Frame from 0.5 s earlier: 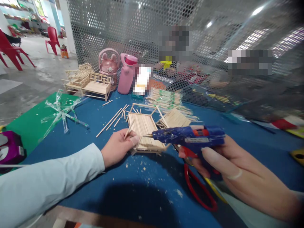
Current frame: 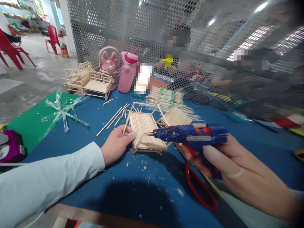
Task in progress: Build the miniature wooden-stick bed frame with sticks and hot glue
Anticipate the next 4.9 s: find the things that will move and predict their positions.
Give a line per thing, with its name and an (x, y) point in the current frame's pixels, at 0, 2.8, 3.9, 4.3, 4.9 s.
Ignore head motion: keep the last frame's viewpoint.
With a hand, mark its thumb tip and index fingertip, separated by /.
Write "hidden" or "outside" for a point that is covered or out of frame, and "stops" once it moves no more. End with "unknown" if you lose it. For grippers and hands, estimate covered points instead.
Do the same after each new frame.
blue hot glue gun: (196, 136) (239, 126) (183, 110) stops
thin wooden stick: (126, 126) (125, 122) (149, 135) (147, 129) (149, 131)
left hand: (158, 133)/(153, 137) (157, 132)/(153, 134) (165, 138)/(167, 134) (148, 129)/(155, 125) (155, 136)/(162, 128)
right hand: (217, 141)/(208, 141) (254, 140)/(253, 126) (186, 140)/(177, 138) (183, 134)/(180, 134) (184, 136)/(180, 133)

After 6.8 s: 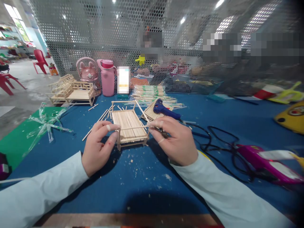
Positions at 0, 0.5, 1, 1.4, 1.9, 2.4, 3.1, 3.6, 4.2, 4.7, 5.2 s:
left hand: (137, 133)/(141, 129) (139, 130)/(141, 127) (140, 131)/(142, 131) (141, 130)/(142, 129) (142, 131)/(143, 129) (142, 131)/(142, 128) (142, 130)/(138, 122) (141, 129)/(138, 122) (137, 131)/(143, 129) (141, 128)/(144, 128) (141, 129)/(143, 128)
right hand: (173, 127)/(169, 128) (173, 128)/(168, 128) (170, 130)/(168, 121) (167, 129)/(165, 122) (168, 128)/(163, 126) (167, 135)/(172, 112) (165, 131)/(161, 126) (164, 128)/(160, 127) (165, 129)/(161, 123) (163, 129)/(162, 119) (185, 120)/(181, 112)

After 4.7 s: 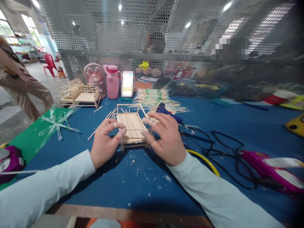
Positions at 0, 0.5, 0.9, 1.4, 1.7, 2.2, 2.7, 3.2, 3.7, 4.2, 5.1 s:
right hand: (165, 131)/(164, 121) (186, 123)/(182, 116) (172, 137)/(172, 129) (170, 130)/(172, 119) (170, 130)/(173, 121) (168, 132)/(172, 123) (171, 129)/(170, 127) (170, 130)/(172, 122) (172, 131)/(171, 124) (160, 131)/(157, 127) (161, 129)/(158, 128)

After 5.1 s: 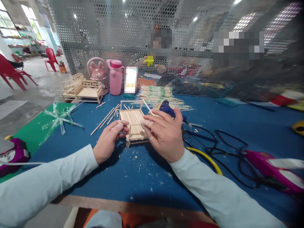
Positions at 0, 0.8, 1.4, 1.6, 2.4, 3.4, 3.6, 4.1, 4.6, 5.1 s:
miniature wooden-stick bed frame: (135, 124) (136, 123) (137, 124) (137, 124) (137, 124) (128, 125) (129, 125) (124, 123) stops
thin wooden stick: (136, 125) (137, 126) (143, 125) (143, 125) (143, 125) (147, 118) (147, 118) (145, 123) (148, 120) (148, 120)
left hand: (145, 125)/(150, 126) (152, 137)/(151, 136) (143, 124)/(145, 124) (135, 117)/(137, 124) (140, 122)/(139, 111) (135, 145)/(136, 132) (130, 144)/(130, 131) (161, 146)/(157, 131) (161, 142)/(158, 132) (161, 141)/(160, 132)
right hand: (164, 126)/(161, 125) (166, 128)/(163, 126) (243, 107)/(238, 101) (230, 106)/(218, 123) (180, 157)/(187, 158) (172, 135)/(170, 133) (176, 137)/(171, 132) (165, 147)/(164, 148) (162, 146)/(165, 149) (162, 146)/(165, 149)

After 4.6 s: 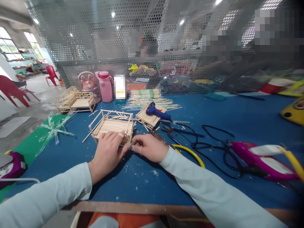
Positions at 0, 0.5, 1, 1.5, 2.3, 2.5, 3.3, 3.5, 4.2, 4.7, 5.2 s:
miniature wooden-stick bed frame: (113, 128) (113, 128) (113, 127) (112, 127) (113, 128) (113, 127) (112, 127) (111, 127) (112, 129) (113, 130) (125, 142)
left hand: (149, 144)/(147, 134) (149, 143)/(148, 134) (149, 143)/(148, 133) (148, 143)/(148, 133) (148, 143)/(149, 133) (148, 144)/(149, 133) (150, 125)/(155, 123) (150, 126)/(156, 123) (144, 128)/(148, 123) (114, 115)/(121, 118) (125, 163)/(128, 158)
right hand: (151, 147)/(155, 150) (151, 147)/(155, 150) (151, 147)/(156, 150) (151, 147)/(156, 149) (152, 147)/(157, 150) (152, 147)/(156, 150) (156, 126)/(152, 113) (155, 128)/(151, 113) (159, 129)/(156, 119) (154, 130)/(152, 125) (154, 127)/(148, 121)

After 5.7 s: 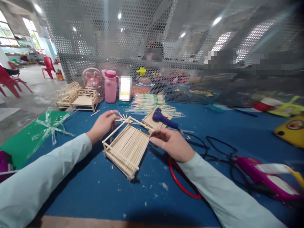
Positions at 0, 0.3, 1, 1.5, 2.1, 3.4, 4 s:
miniature wooden-stick bed frame: (128, 148) (130, 148) (129, 150) (134, 146) (134, 161) stops
thin wooden stick: (141, 124) (144, 124) (143, 123) (138, 115) (136, 126) stops
left hand: (139, 117)/(141, 115) (150, 125)/(152, 129) (151, 128)/(151, 131) (149, 124)/(147, 130) (145, 133)/(144, 139) (143, 130)/(144, 129) (145, 134)/(145, 134)
right hand: (172, 140)/(172, 137) (170, 137)/(169, 139) (169, 135)/(169, 139) (165, 127)/(165, 129) (163, 135)/(163, 138) (167, 132)/(165, 125) (165, 134)/(163, 137)

